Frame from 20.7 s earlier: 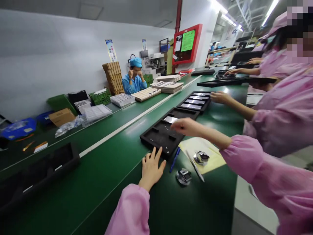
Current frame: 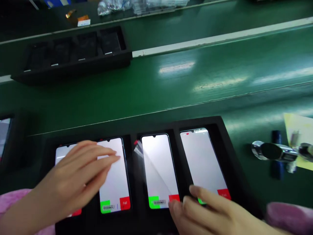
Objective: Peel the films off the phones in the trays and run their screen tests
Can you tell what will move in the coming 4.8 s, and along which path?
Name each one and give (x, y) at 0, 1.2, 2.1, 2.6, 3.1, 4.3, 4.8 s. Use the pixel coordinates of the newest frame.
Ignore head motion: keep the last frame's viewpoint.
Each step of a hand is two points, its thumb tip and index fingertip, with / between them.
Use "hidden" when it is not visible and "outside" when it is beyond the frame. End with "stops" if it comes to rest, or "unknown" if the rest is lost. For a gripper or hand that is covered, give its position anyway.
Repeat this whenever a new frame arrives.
clear screen film with red tab: hidden (155, 149) (157, 162) stops
left hand: (102, 166)/(117, 161) (101, 144)/(101, 145) unknown

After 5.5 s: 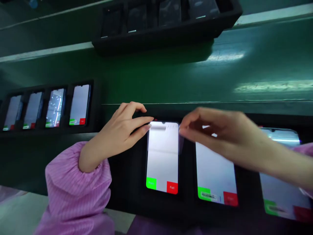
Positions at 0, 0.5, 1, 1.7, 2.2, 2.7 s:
clear screen film with red tab: (164, 140) (177, 111) (175, 118) (163, 152) (163, 157) (163, 157)
left hand: (148, 125)/(153, 120) (143, 123)/(151, 120) (131, 143)/(137, 139) (142, 184)/(161, 173) (135, 205)/(147, 196) (177, 209)/(200, 206)
right hand: (180, 130)/(181, 133) (200, 105)/(207, 109) (197, 119)/(204, 123) (187, 147)/(193, 148) outside/(221, 215) outside

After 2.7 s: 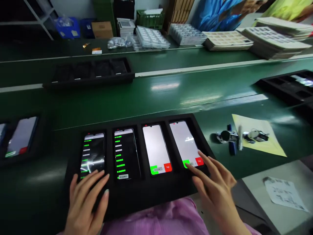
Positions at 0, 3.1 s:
left hand: (101, 193)/(106, 178) (86, 177)/(76, 160)

